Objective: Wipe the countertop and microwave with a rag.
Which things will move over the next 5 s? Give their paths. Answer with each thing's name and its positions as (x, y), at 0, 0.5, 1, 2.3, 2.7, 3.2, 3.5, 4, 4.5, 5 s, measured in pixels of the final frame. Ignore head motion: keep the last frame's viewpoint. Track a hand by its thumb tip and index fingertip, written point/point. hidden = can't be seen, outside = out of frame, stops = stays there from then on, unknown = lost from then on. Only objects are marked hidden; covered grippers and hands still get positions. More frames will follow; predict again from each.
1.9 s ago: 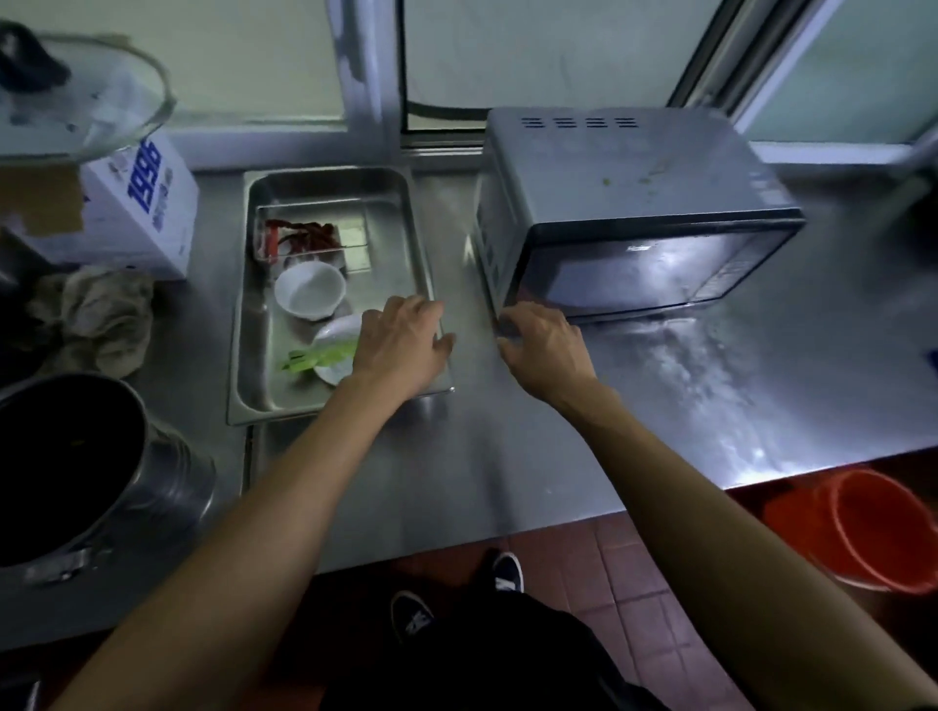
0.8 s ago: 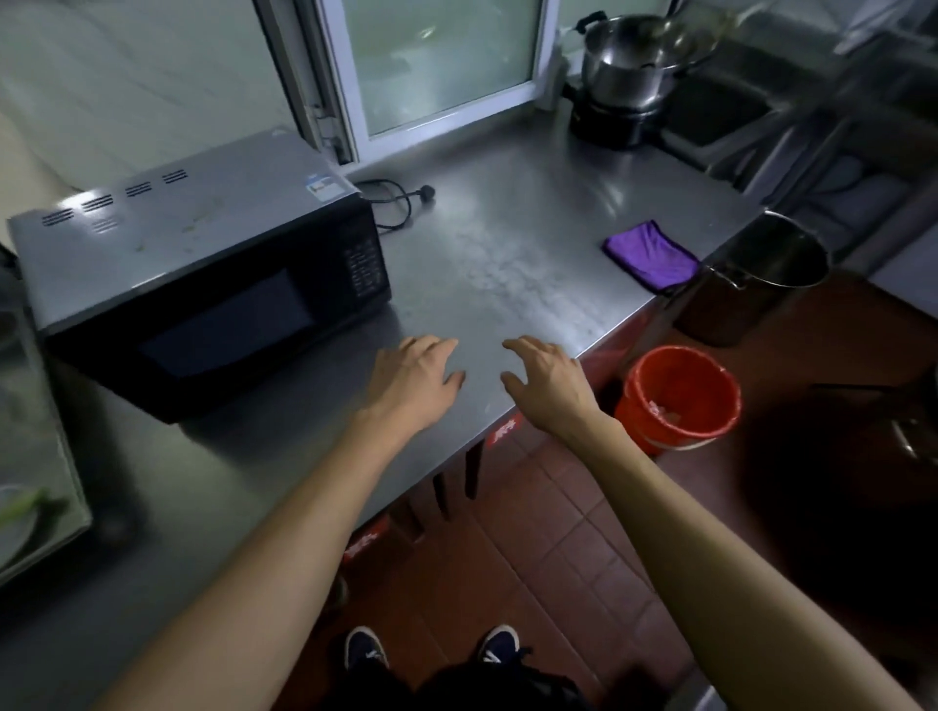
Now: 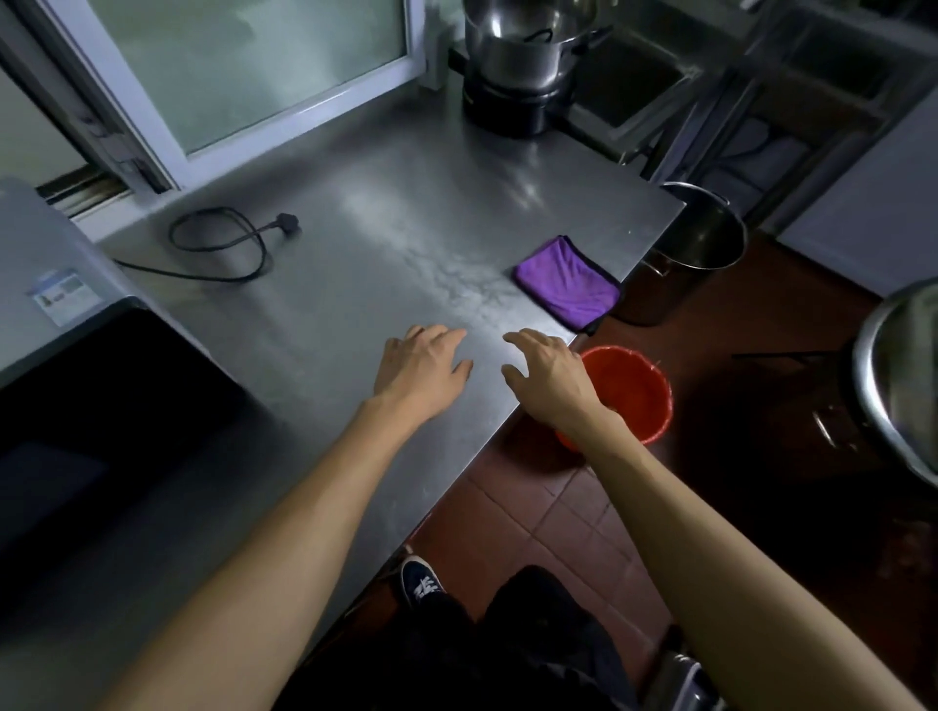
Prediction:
purple rag with black trim: (566, 283) (566, 283) (566, 283) (566, 283) (563, 275) (561, 272) (533, 274) (410, 304) (211, 323) outside
left hand: (467, 357)/(458, 326) (528, 306)/(519, 285) (550, 293)/(541, 278) (544, 293)/(533, 281) (542, 291)/(532, 279) (525, 293)/(512, 281) (496, 296)/(482, 283) (396, 338)/(378, 330) (203, 397)/(174, 371) outside
right hand: (507, 366)/(508, 334) (564, 312)/(563, 289) (561, 304)/(562, 273) (561, 309)/(555, 283) (567, 302)/(553, 284) (564, 283)/(552, 276) (537, 276)/(527, 270) (432, 291)/(416, 292) (233, 300)/(217, 305) outside

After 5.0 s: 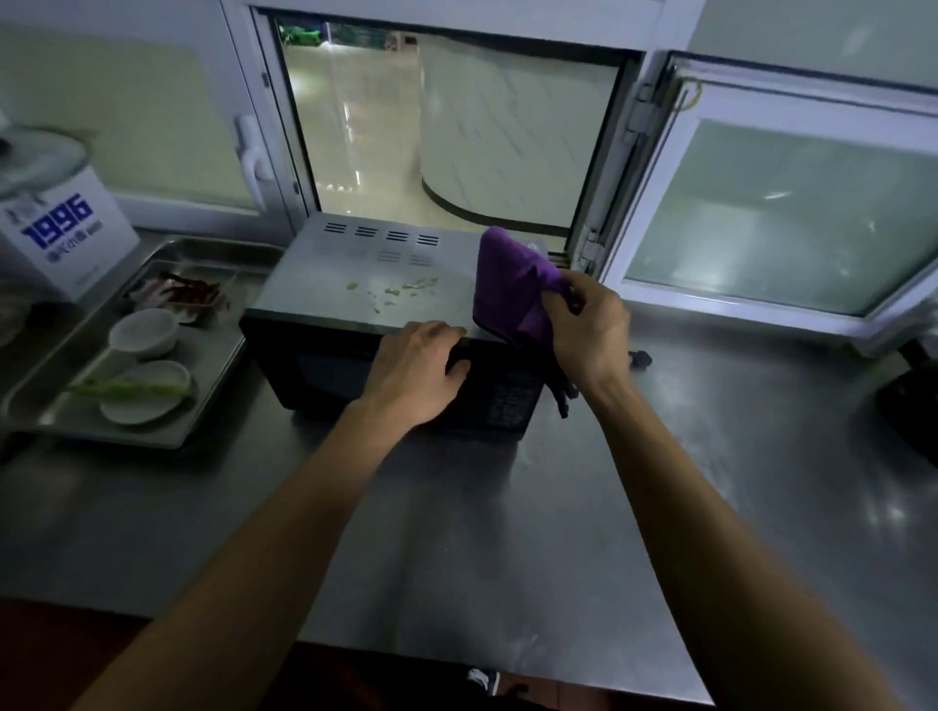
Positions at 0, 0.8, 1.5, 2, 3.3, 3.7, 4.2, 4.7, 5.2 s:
purple rag with black trim: (520, 298) (490, 275) (488, 280) (467, 275) (374, 283) (455, 289) (414, 277) (315, 265) (292, 275)
left hand: (466, 360)/(461, 329) (434, 313)/(433, 296) (411, 296)/(415, 278) (388, 294)/(392, 278) (306, 301)/(311, 289) (374, 310)/(377, 296) (321, 304)/(324, 291) (240, 301)/(244, 296) (225, 303)/(237, 302)
right hand: (557, 286)/(548, 270) (492, 273)/(489, 265) (458, 293)/(472, 274) (441, 282)/(446, 271) (358, 294)/(367, 282) (435, 297)/(451, 279) (393, 278)/(397, 276) (285, 271)/(294, 260) (262, 286)/(272, 271)

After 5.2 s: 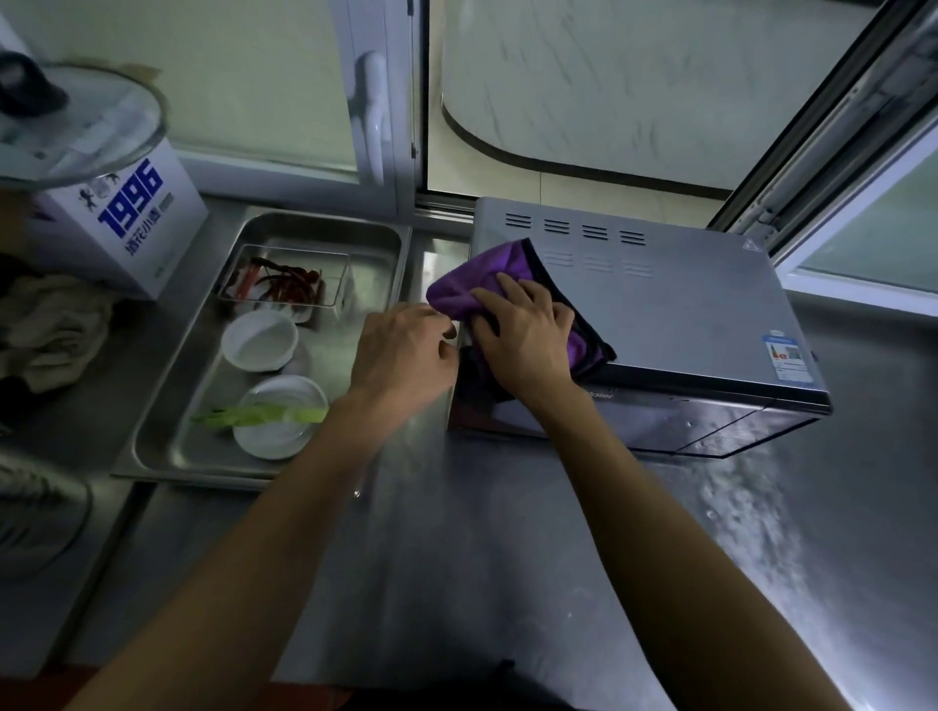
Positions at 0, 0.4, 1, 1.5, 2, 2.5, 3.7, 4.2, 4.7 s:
purple rag with black trim: (516, 301) (513, 311) (568, 348) (666, 364) (622, 364) (550, 369) (810, 411) (731, 432) (626, 401)
left hand: (442, 341)/(446, 335) (435, 344)/(438, 326) (491, 387)/(485, 367) (580, 431)/(581, 382) (529, 428)/(534, 372) (475, 412)/(482, 355) (721, 431)/(734, 386) (662, 445)/(685, 406) (511, 433)/(527, 388)
right hand: (479, 315)/(478, 290) (471, 333)/(477, 305) (546, 389)/(557, 352) (640, 406)/(665, 369) (580, 396)/(611, 358) (488, 400)/(527, 367) (765, 425)/(830, 408) (663, 431)/(711, 423) (567, 417)/(597, 392)

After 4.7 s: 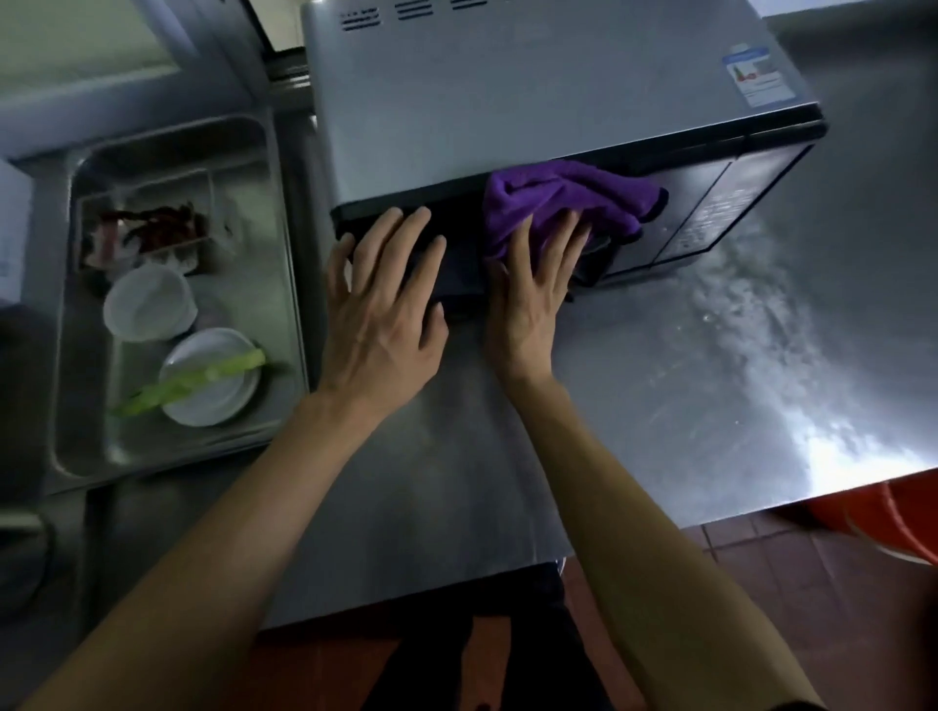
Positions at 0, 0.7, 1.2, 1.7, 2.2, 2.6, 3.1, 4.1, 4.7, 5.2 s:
purple rag with black trim: (564, 213) (422, 246) (418, 223) (418, 227) (418, 223) (406, 232) (396, 278) (367, 282) hidden hidden
left hand: (431, 297)/(429, 236) (369, 332)/(346, 272) (411, 301)/(360, 237) (428, 289)/(353, 248) (458, 256)/(381, 226) (451, 222)/(375, 221) (441, 253)/(379, 272) (360, 283)/(334, 267) unknown
right hand: (502, 260)/(528, 214) (429, 314)/(398, 244) (441, 223)/(413, 177) (450, 234)/(427, 207) (469, 225)/(442, 184) (483, 211)/(439, 191) (449, 247)/(409, 238) (405, 264)/(345, 229) unknown

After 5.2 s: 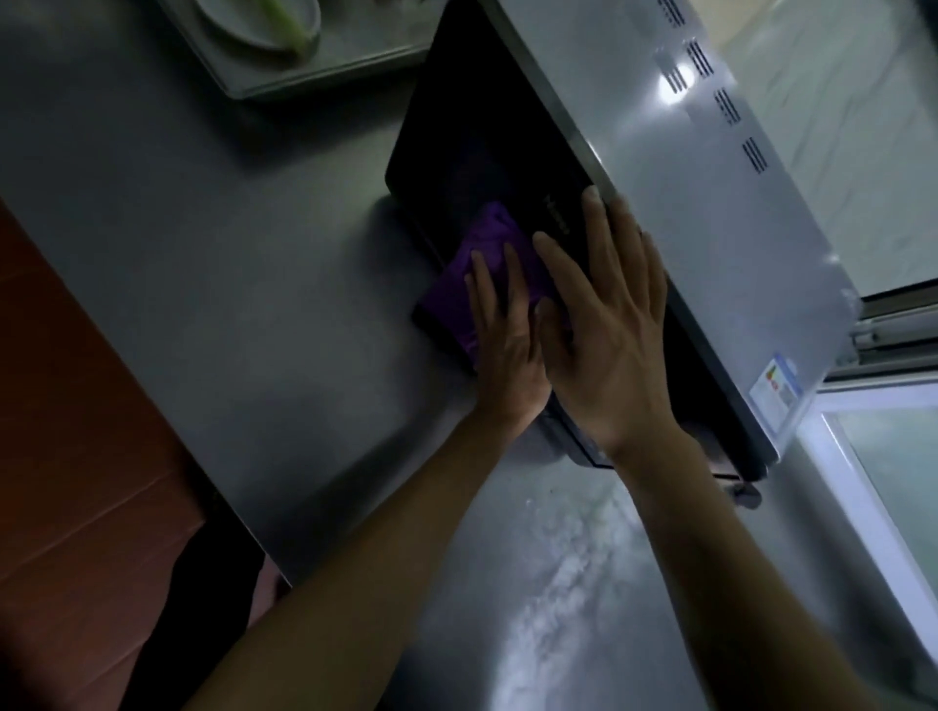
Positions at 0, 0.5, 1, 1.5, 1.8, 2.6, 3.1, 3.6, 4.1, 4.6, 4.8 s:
purple rag with black trim: hidden (484, 298) (398, 240) (377, 236) (384, 254) (359, 236) (381, 256) (462, 371) (509, 438) (416, 316) (371, 265)

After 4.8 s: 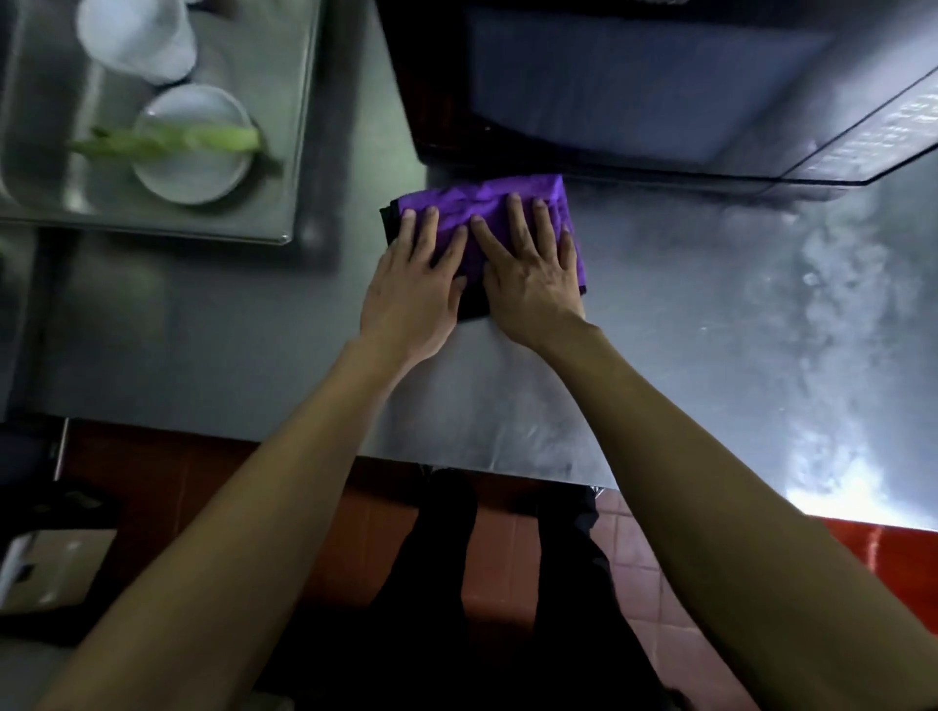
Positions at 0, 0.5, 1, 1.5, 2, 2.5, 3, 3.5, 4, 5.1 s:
purple rag with black trim: (487, 240) (475, 325) (620, 390) (719, 298) (774, 249) (893, 242) (907, 247) outside outside outside
left hand: (459, 278)/(453, 227) (452, 366)/(450, 314) (599, 422)/(606, 367) (691, 326)/(706, 273) (748, 277)/(764, 225) (869, 275)/(852, 239) (854, 264)/(827, 240) outside/(915, 201) outside outside
right hand: (484, 270)/(481, 215) (479, 360)/(477, 305) (644, 424)/(644, 368) (734, 331)/(748, 270) (785, 284)/(808, 221) (915, 273)/(926, 211) (843, 280)/(863, 217) (934, 237)/(927, 216) outside outside

